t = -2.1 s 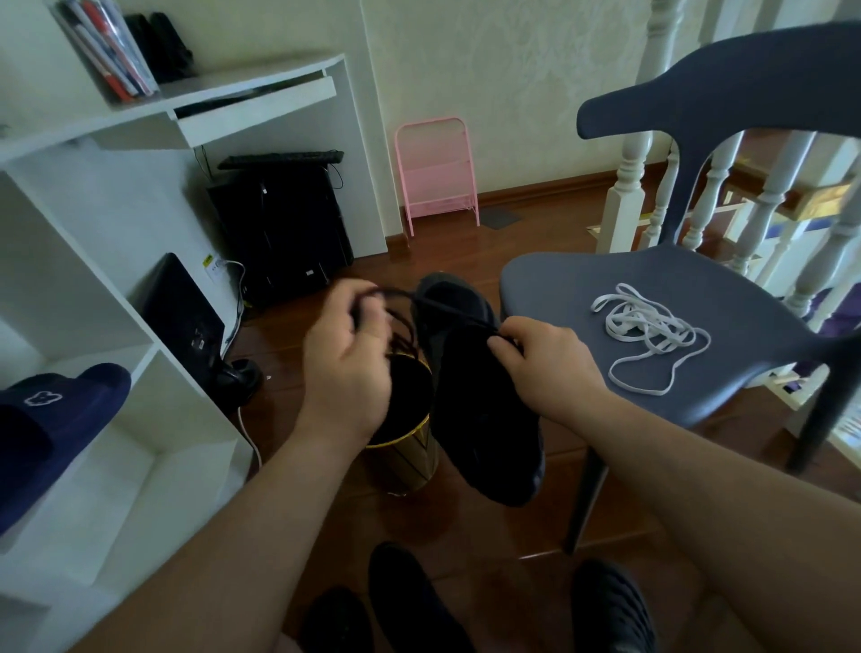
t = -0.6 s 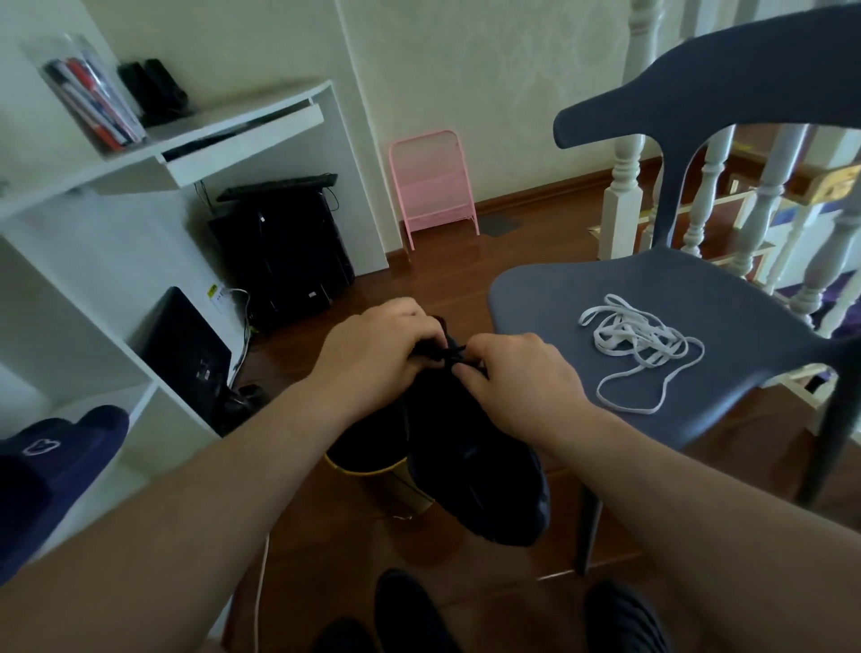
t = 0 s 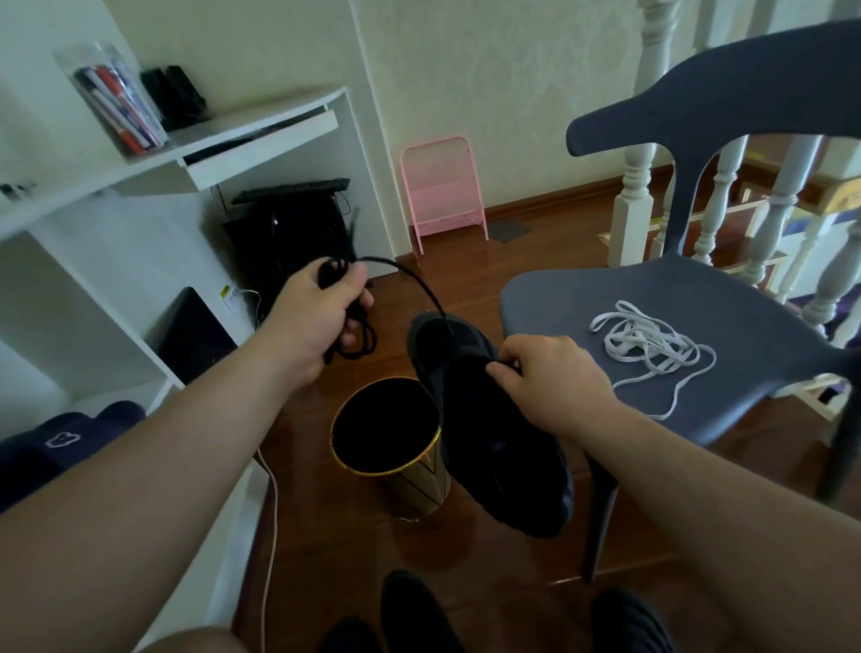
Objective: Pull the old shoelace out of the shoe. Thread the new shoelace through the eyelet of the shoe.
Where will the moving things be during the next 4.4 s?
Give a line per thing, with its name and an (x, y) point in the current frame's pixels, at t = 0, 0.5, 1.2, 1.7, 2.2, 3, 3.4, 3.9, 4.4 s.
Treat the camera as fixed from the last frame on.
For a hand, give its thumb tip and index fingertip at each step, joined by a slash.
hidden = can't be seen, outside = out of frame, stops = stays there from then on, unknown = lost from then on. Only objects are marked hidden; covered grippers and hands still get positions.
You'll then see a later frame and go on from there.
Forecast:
black shoe: (492, 428) (502, 418) (478, 385) (471, 422) (530, 582) (503, 585) stops
black shoelace: (355, 299) (350, 368) hidden hidden hidden hidden hidden hidden hidden
white shoelace: (652, 353) (652, 353) (652, 353) (652, 353) (639, 373) (638, 401) (587, 338) (502, 328) (579, 405)
left hand: (362, 266)/(364, 280) (358, 336)/(354, 350) (463, 357)/(437, 347) (428, 396)/(430, 376) (497, 535)/(487, 515) (554, 292)/(580, 308) (527, 239)/(561, 261) (383, 236)/(399, 265) (595, 303)/(560, 266)
right hand: (488, 362)/(503, 373) (503, 355)/(519, 368) (500, 330)/(512, 351) (593, 380)/(621, 384) (635, 420)/(648, 424) (571, 329)/(575, 357) (555, 321)/(533, 314) (694, 356)/(673, 355) (562, 284)/(554, 255)

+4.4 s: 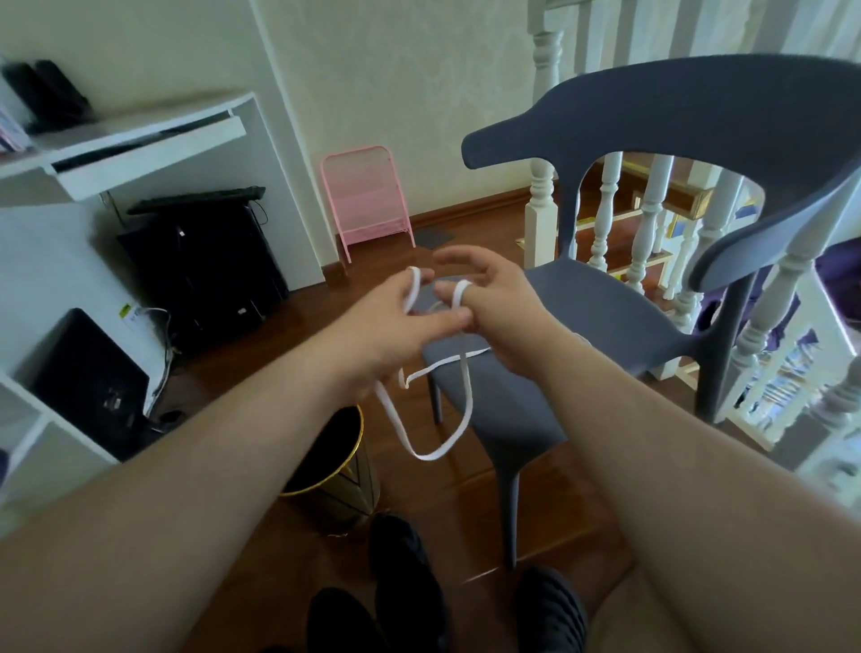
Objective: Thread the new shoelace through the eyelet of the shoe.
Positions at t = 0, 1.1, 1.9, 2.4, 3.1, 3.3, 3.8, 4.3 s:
black shoe: (406, 579) (406, 579) (406, 579) (406, 579) (408, 590) (407, 557) (309, 429) (273, 448)
white shoelace: (444, 404) (288, 351) (390, 400) (434, 472) (400, 431) (406, 437) (405, 479) (288, 514)
left hand: (465, 307)/(439, 274) (281, 242)/(284, 198) (411, 321)/(428, 339) (410, 350)/(406, 355) (388, 605)/(372, 599) (379, 551)/(370, 540) (281, 406)/(277, 436) (282, 439)/(305, 401)
right hand: (441, 290)/(433, 263) (514, 334)/(492, 334) (410, 310)/(405, 304) (407, 332)/(400, 362) (405, 378)/(407, 374) (403, 388)/(396, 371) (365, 363)/(381, 377) (353, 397)/(358, 395)

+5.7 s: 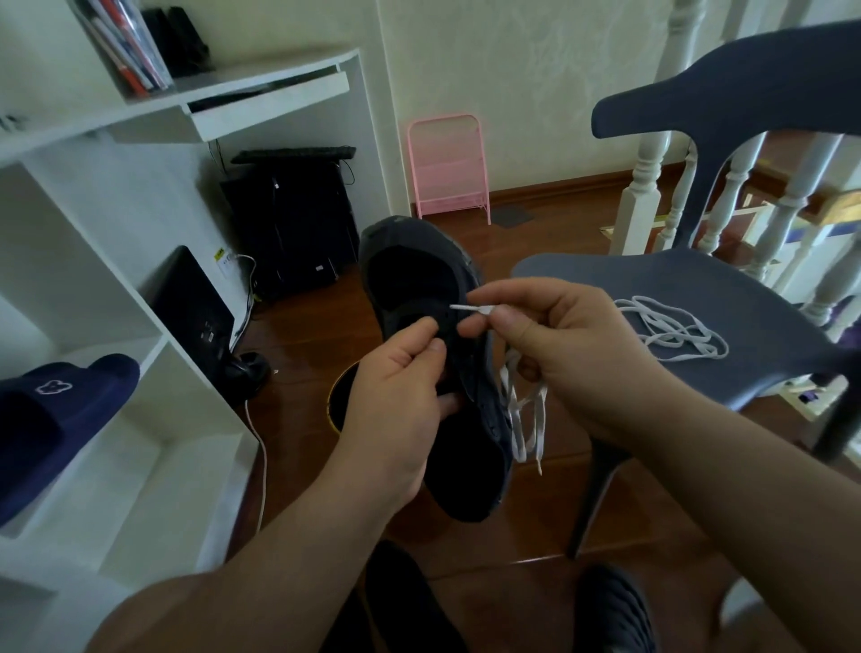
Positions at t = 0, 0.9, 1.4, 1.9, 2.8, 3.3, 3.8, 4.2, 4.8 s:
black shoe: (441, 361) (420, 298) (429, 284) (440, 286) (492, 356) (465, 375) (456, 427) (462, 443) (478, 378)
white shoelace: (522, 411) (524, 443) (486, 444) (509, 471) (493, 372) (507, 409) (513, 489) (528, 499) (504, 534)
left hand: (438, 344)/(479, 326) (434, 331)/(436, 324) (433, 329)/(434, 302) (444, 315)/(444, 316) (424, 311)/(440, 314) (450, 331)/(450, 322) (449, 333)/(456, 325) (446, 348)/(456, 333) (443, 325)/(442, 300)
right hand: (494, 313)/(474, 299) (472, 311)/(470, 318) (467, 307)/(481, 302) (430, 348)/(484, 357) (542, 304)/(571, 347) (516, 317)/(552, 358) (460, 337)/(458, 324) (461, 347)/(461, 345) (469, 306)/(465, 307)

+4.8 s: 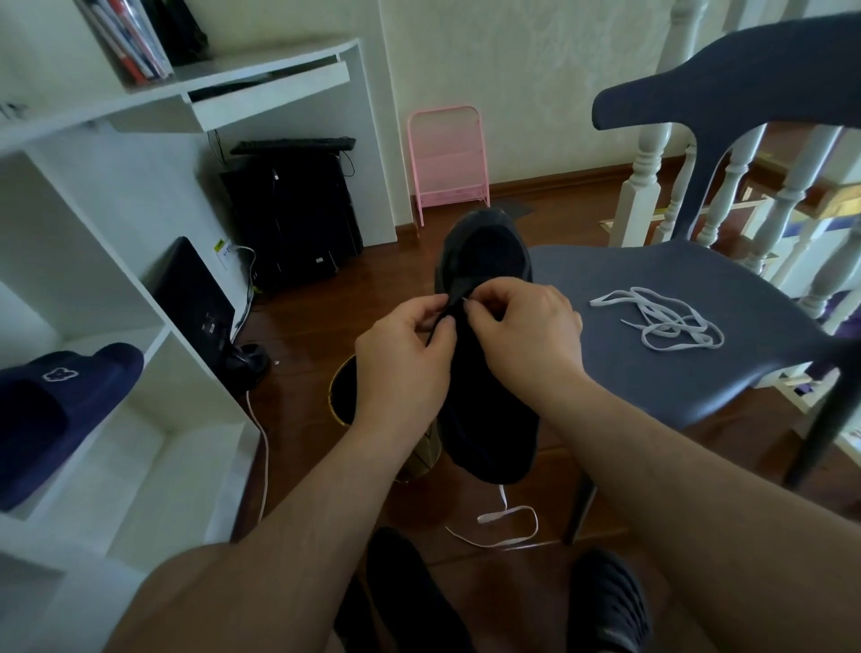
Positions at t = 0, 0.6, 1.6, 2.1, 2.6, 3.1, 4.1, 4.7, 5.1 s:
black shoe: (479, 364) (484, 366) (493, 366) (477, 348) (484, 363) (469, 372) (493, 384) (469, 365) (499, 318)
white shoelace: (503, 514) (506, 523) (510, 521) (490, 332) (421, 302) (454, 322) (423, 361) (459, 312) (393, 284)
left hand: (444, 312)/(443, 288) (457, 322)/(458, 294) (460, 350)/(456, 271) (434, 300)/(418, 279) (305, 296)/(321, 287) (438, 319)/(419, 304) (347, 405)/(324, 413) (424, 324)/(426, 323) (284, 313)/(303, 328)
right hand: (470, 294)/(466, 295) (476, 296)/(469, 298) (479, 302)/(499, 272) (513, 312)/(526, 321) (519, 324)/(530, 333) (488, 336)/(505, 340) (522, 331)/(534, 344) (494, 326)/(507, 335) (544, 271)/(548, 289)

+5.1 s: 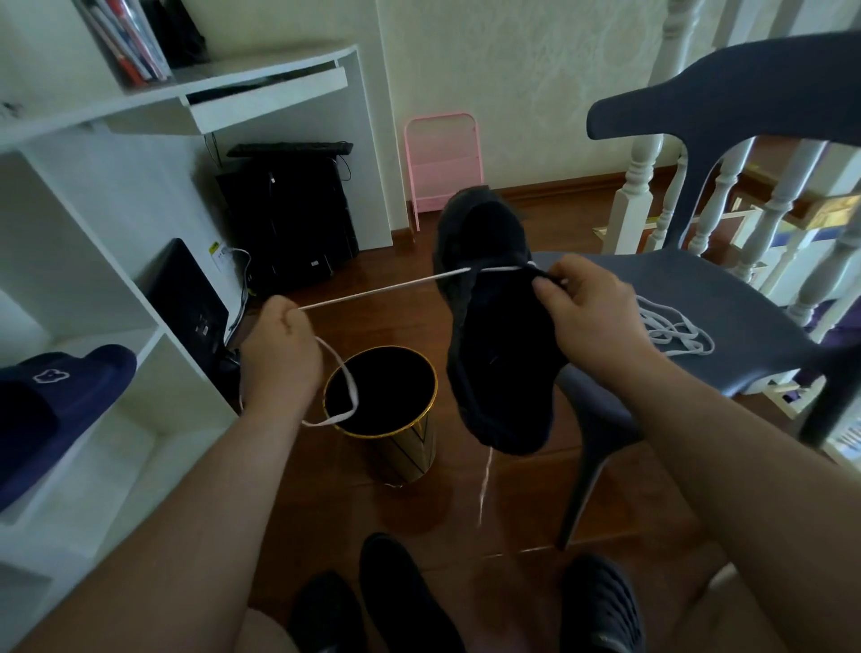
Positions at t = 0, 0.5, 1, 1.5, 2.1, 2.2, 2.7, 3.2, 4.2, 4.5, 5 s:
black shoe: (495, 323) (495, 273) (471, 285) (458, 292) (450, 344) (452, 355) (451, 375) (468, 484) (477, 562) stops
white shoelace: (390, 288) (429, 308) (419, 297) (423, 251) (432, 296) (435, 303) (440, 320) (453, 437) (480, 492) (452, 466) (459, 430)
left hand: (282, 316)/(300, 331) (398, 390)/(399, 411) (435, 386)/(439, 394) (406, 390)/(438, 373) (404, 321)/(418, 341) (412, 327)/(412, 332) (406, 336)/(410, 356) (429, 464)/(444, 453) (455, 457)/(459, 464) (454, 407)/(459, 415) (423, 366)/(456, 337)
right hand: (540, 277)/(544, 295) (546, 239)/(548, 258) (520, 248)/(525, 268) (501, 255)/(510, 275) (481, 294)/(491, 317) (482, 297)/(489, 320) (478, 320)/(482, 338) (483, 442)/(486, 444) (480, 458)/(477, 463) (469, 404)/(469, 417) (496, 343)/(460, 332)

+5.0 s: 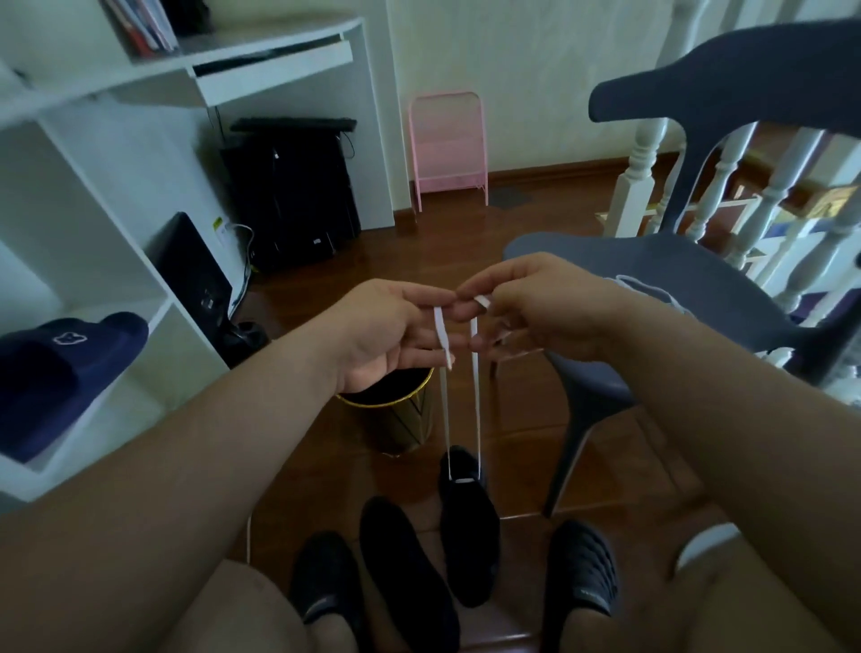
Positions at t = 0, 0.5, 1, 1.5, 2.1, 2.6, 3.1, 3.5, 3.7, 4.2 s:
black shoe: (470, 528) (470, 528) (467, 512) (462, 470) (438, 331) (436, 356) (439, 354) (444, 348) (443, 342) (454, 325)
white shoelace: (455, 390) (461, 444) (479, 473) (466, 426) (447, 243) (438, 273) (429, 266) (432, 263) (429, 258) (435, 253)
left hand: (422, 332)/(454, 306) (436, 311)/(450, 343) (458, 509)/(435, 506) (445, 437)/(438, 463) (390, 265)/(416, 282) (403, 298)/(425, 309) (398, 287)/(429, 303) (424, 303)/(421, 283) (419, 299)/(426, 284) (428, 301)/(431, 283)
right hand: (491, 312)/(458, 301) (471, 304)/(469, 335) (482, 485)/(485, 502) (468, 438)/(465, 446) (470, 239)/(456, 250) (435, 287)/(441, 276) (439, 266)/(437, 275) (437, 272)/(437, 282) (439, 274)/(434, 284) (454, 274)/(444, 269)

